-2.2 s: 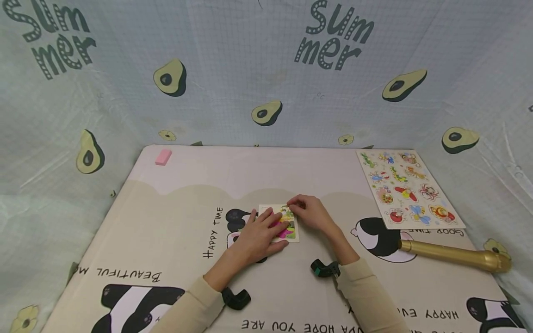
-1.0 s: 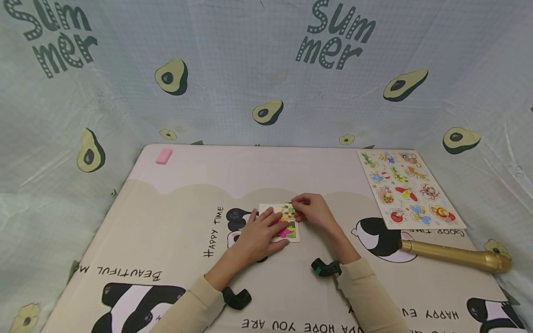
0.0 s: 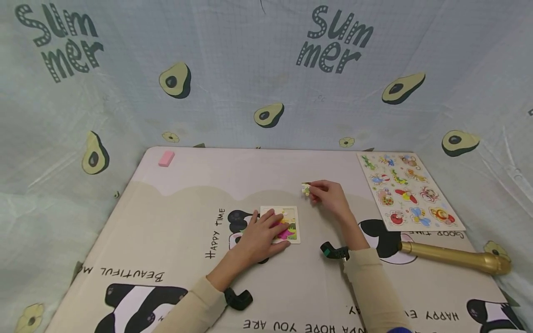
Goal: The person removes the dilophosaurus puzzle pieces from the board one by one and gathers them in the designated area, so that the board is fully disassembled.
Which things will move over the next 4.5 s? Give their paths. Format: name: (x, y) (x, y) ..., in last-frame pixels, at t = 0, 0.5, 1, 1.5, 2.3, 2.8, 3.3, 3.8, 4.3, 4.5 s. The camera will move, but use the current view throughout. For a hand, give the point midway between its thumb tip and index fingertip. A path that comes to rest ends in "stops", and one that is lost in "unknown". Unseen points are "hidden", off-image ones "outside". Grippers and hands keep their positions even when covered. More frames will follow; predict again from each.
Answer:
puzzle piece with green tree: (306, 190) (322, 185) (339, 185) (344, 186) stops
right hand: (306, 187) (322, 182) (340, 183) (345, 184) (343, 187) (342, 184) (322, 180) (298, 189) (285, 203) (283, 208)

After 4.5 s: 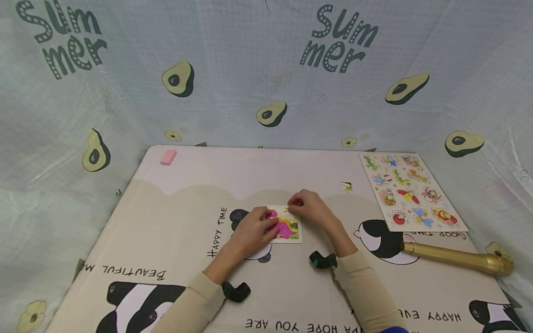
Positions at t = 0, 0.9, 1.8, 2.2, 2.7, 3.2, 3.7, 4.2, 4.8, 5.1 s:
pale puzzle piece with pink spot: (281, 213) (281, 213) (281, 213) (282, 212) (282, 211) (285, 205) (294, 196) (311, 188) (328, 186) (330, 186)
right hand: (286, 208) (286, 214) (284, 211) (282, 210) (281, 208) (287, 202) (296, 195) (314, 187) (330, 184) (334, 185)

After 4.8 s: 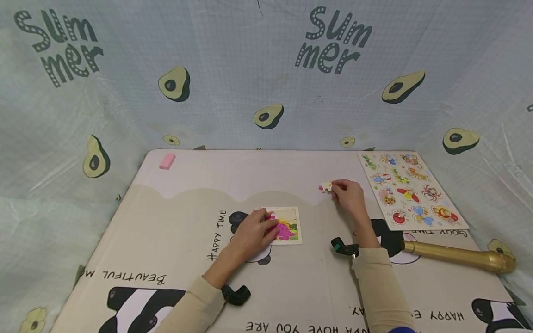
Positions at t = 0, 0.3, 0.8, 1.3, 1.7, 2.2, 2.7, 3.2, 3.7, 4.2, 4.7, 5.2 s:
right hand: (329, 185) (332, 185) (324, 189) (327, 187) (328, 187) (328, 184) (323, 180) (300, 186) (286, 193) (276, 203) (272, 212) (270, 218)

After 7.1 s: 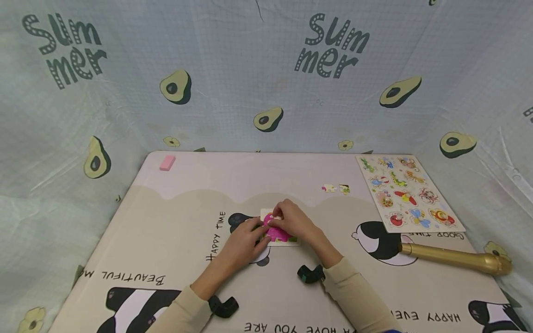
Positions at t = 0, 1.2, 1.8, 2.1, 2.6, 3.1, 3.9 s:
puzzle piece with pink dinosaur head: (268, 217) (266, 216) (265, 216) (264, 216) (265, 216) (278, 202) (301, 190)
right hand: (268, 220) (266, 221) (265, 218) (264, 218) (264, 216) (278, 203) (300, 190)

